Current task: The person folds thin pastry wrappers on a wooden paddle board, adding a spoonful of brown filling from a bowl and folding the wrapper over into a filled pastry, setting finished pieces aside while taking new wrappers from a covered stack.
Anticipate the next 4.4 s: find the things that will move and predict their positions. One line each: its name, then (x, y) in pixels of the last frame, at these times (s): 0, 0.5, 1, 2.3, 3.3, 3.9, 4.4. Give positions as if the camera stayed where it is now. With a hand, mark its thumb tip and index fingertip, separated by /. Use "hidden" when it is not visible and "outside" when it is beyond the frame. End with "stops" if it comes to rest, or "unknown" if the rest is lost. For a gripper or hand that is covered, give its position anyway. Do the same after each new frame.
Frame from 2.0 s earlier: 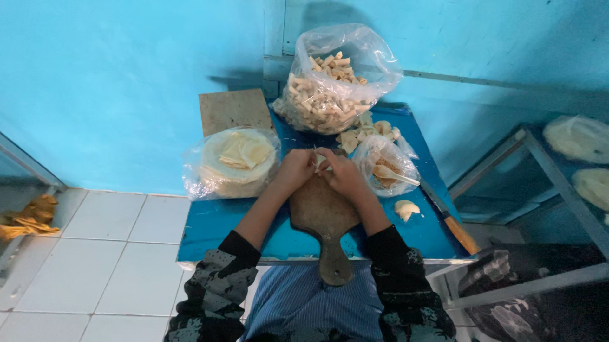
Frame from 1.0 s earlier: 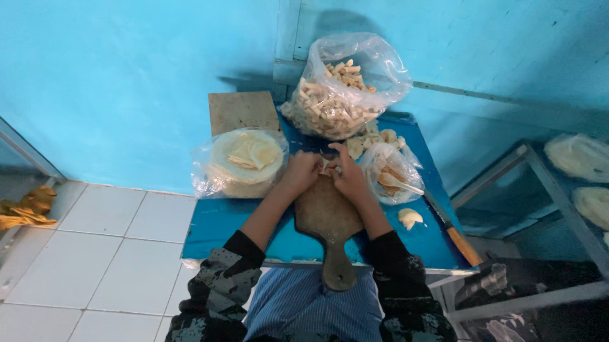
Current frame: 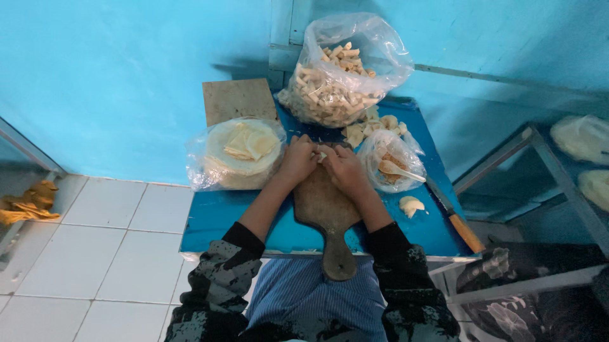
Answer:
right hand: (324, 163)/(320, 149) (335, 163)/(334, 140) (331, 157)/(328, 136) stops

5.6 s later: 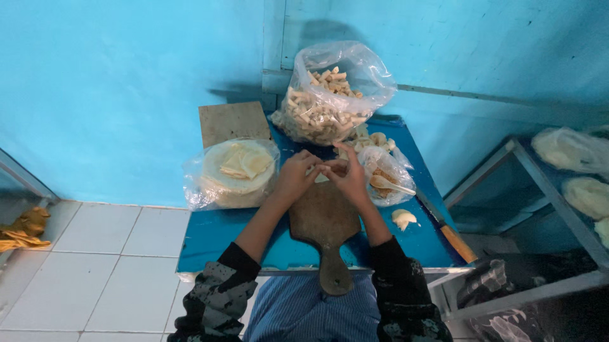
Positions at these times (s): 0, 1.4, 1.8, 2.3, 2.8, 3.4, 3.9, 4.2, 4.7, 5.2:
white plastic spoon: (391, 185) (391, 176) (390, 178) (396, 176) (389, 185) (393, 180) (389, 171) (393, 183) (385, 172) (337, 170)
left hand: (323, 168)/(320, 166) (312, 183)/(304, 170) (313, 181)/(306, 166) (310, 180)/(304, 167) (310, 173)/(307, 165) (307, 172)/(305, 161) (308, 172)/(306, 158) (307, 172)/(305, 158) (308, 169)/(306, 156) (309, 172)/(315, 167)
right hand: (324, 169)/(335, 144) (401, 186)/(407, 170) (399, 192)/(405, 176) (411, 175)/(413, 166) (405, 177)/(408, 168) (407, 177)/(418, 170) (404, 169)/(416, 161) (408, 179)/(421, 170) (397, 169)/(409, 160) (347, 165)/(355, 156)

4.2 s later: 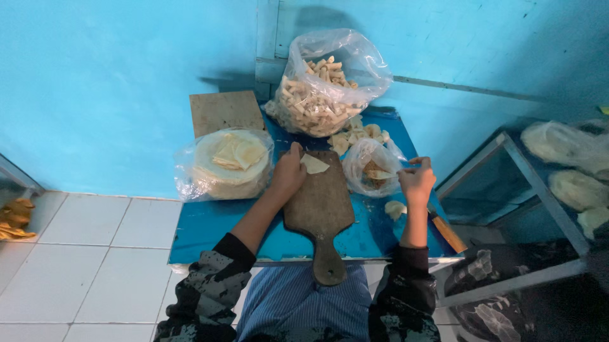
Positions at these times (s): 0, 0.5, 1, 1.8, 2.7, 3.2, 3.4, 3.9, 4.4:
white plastic spoon: (386, 175) (378, 164) (331, 162) (330, 159) (382, 167) (381, 176) stops
left hand: (301, 164)/(299, 150) (301, 161)/(300, 147) (303, 164)/(309, 159) (301, 163)/(305, 151) (307, 163)/(313, 153) (307, 166)/(307, 160) (307, 167)/(308, 165) (306, 164)/(307, 157) (307, 165)/(307, 164)
right hand: (401, 171)/(414, 162) (390, 161)/(402, 152) (341, 156)/(349, 147) (338, 155)/(345, 146) (405, 163)/(418, 152) (328, 164)/(333, 147) (328, 159)/(328, 144) (317, 162)/(322, 141) (318, 165)/(322, 143)

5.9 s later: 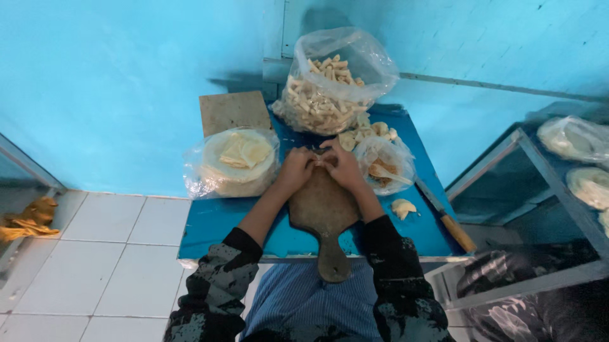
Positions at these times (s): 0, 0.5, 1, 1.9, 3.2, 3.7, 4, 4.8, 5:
thin pale pastry wrapper: (318, 161) (319, 159) (318, 156) (316, 157) (400, 126) (322, 149) (321, 151) (323, 152) (343, 134)
left hand: (314, 162)/(315, 160) (313, 161)/(315, 160) (313, 162)/(316, 158) (309, 158)/(310, 156) (268, 122)/(268, 119) (320, 151)/(325, 140) (319, 150)/(318, 146) (317, 151)/(316, 147) (314, 141)/(311, 131)
right hand: (320, 164)/(323, 145) (323, 159)/(324, 139) (323, 161)/(321, 143) (320, 159)/(317, 138) (395, 133)/(425, 119) (331, 149)/(338, 121) (327, 153)/(337, 122) (323, 152)/(337, 122) (346, 137)/(374, 118)

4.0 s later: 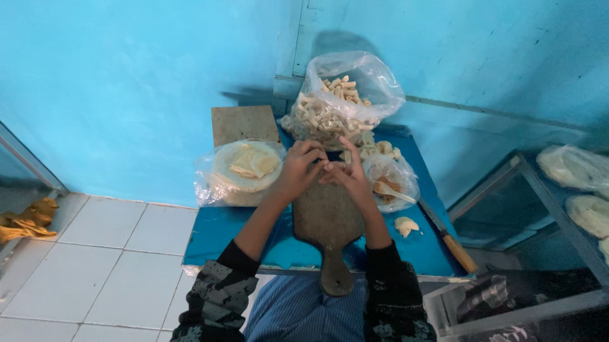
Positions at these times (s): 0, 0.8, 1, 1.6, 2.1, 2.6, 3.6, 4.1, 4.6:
thin pale pastry wrapper: (325, 166) (328, 167) (349, 151) hidden hidden hidden hidden hidden hidden
thin pale pastry wrapper: hidden hidden hidden hidden hidden (318, 173) (325, 177) (349, 162) (322, 192)
left hand: (324, 165)/(323, 161) (322, 166)/(322, 162) (319, 156)/(318, 146) (269, 164)/(254, 154) (270, 154)/(263, 151) (322, 161)/(319, 155) (320, 165)/(323, 164) (302, 146)/(306, 149) (311, 152)/(310, 149)
right hand: (331, 168)/(343, 139) (328, 167)/(343, 139) (352, 154)/(379, 137) (337, 147)/(343, 123) (325, 168)/(326, 151) (324, 167)/(338, 143) (324, 169)/(335, 144) (355, 155)/(368, 141) (328, 172)/(338, 151)

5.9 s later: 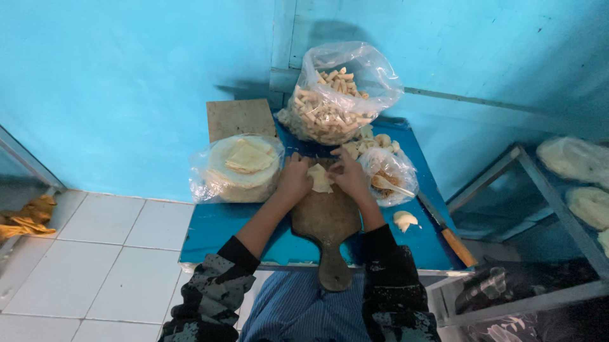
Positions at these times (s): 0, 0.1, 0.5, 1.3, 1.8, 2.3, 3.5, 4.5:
thin pale pastry wrapper: (320, 176) (320, 177) (320, 179) (346, 156) (342, 159) (325, 167) (319, 177) (319, 177)
thin pale pastry wrapper: (322, 188) (322, 188) (322, 188) (317, 187) (323, 174) (319, 182) stops
left hand: (311, 177)/(309, 162) (312, 175)/(308, 163) (311, 175)/(309, 161) (308, 175)/(304, 174) (319, 156)/(317, 156) (326, 164)/(323, 165) (270, 166)/(263, 152) (317, 154)/(316, 152)
right hand: (328, 174)/(333, 151) (329, 176)/(332, 154) (331, 170)/(330, 152) (356, 145)/(358, 129) (345, 151)/(351, 131) (330, 165)/(334, 142) (327, 166)/(331, 149) (321, 162)/(341, 140)

